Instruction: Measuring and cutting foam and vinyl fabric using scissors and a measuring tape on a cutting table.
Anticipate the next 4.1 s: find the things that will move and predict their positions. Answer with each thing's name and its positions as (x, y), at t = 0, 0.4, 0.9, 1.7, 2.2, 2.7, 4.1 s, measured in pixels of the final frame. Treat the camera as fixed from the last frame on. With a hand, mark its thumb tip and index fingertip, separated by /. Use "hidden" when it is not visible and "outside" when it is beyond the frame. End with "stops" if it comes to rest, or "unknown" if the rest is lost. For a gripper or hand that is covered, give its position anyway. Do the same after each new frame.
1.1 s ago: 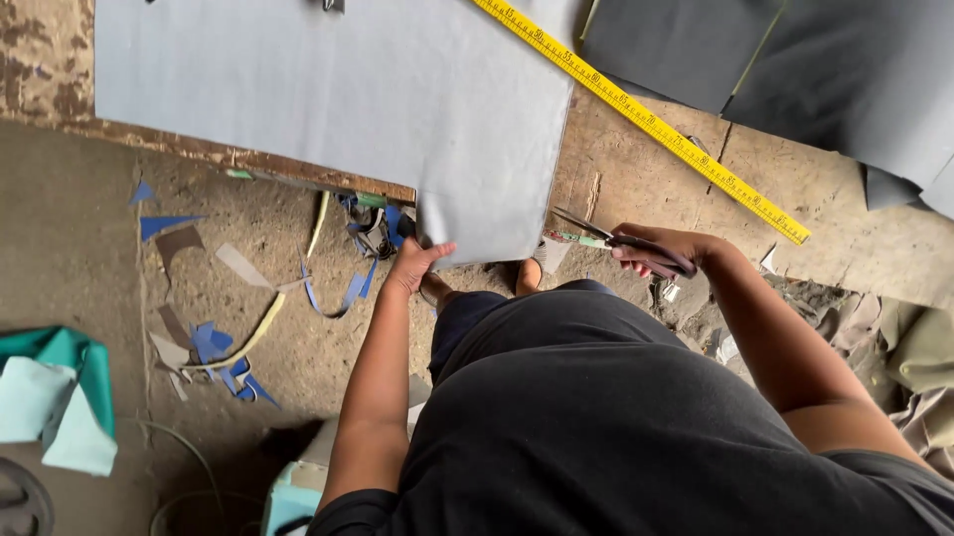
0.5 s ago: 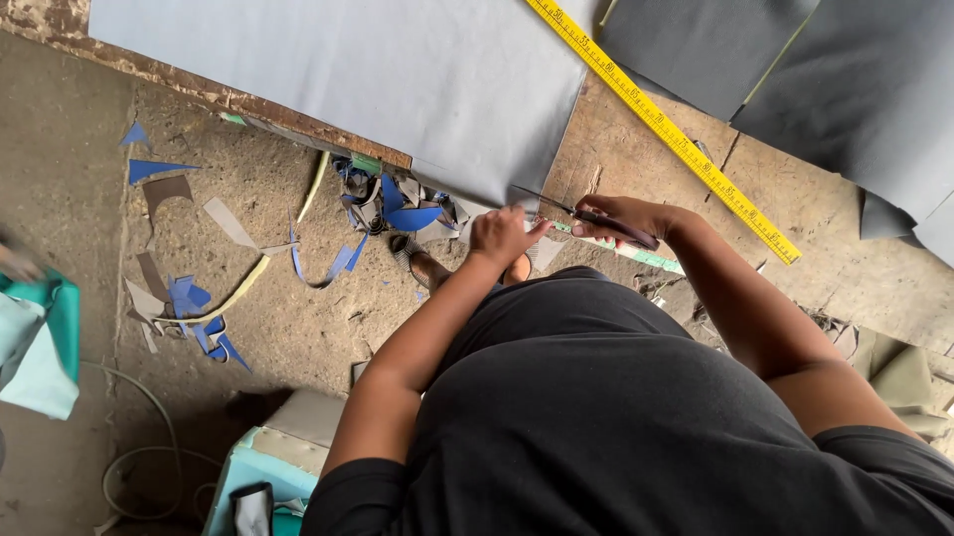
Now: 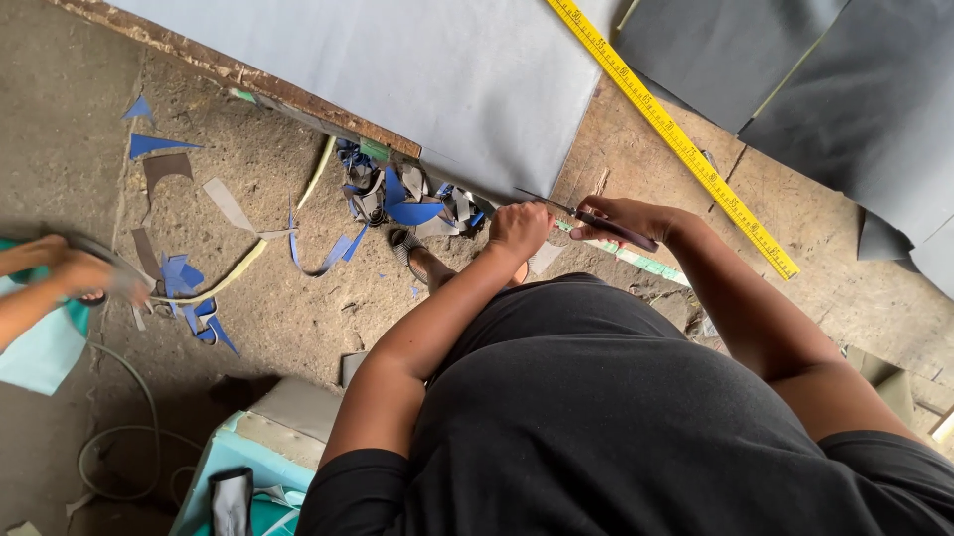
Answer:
scissors with dark handles: (587, 219) (575, 217) (530, 206) (526, 198) outside hidden (729, 151)
grey vinyl strip with dark backing: (484, 197) (485, 198) (488, 205) (494, 225) (827, 193) outside hidden
left hand: (553, 220)/(538, 225) (554, 225)/(541, 228) (545, 237)/(532, 242) (448, 159)/(477, 183) (539, 149)/(575, 153) (549, 157)/(567, 168) (254, 100)/(260, 98)
right hand: (568, 235)/(578, 219) (559, 230)/(569, 218) (517, 213)/(527, 206) (546, 200)/(505, 188) outside outside outside

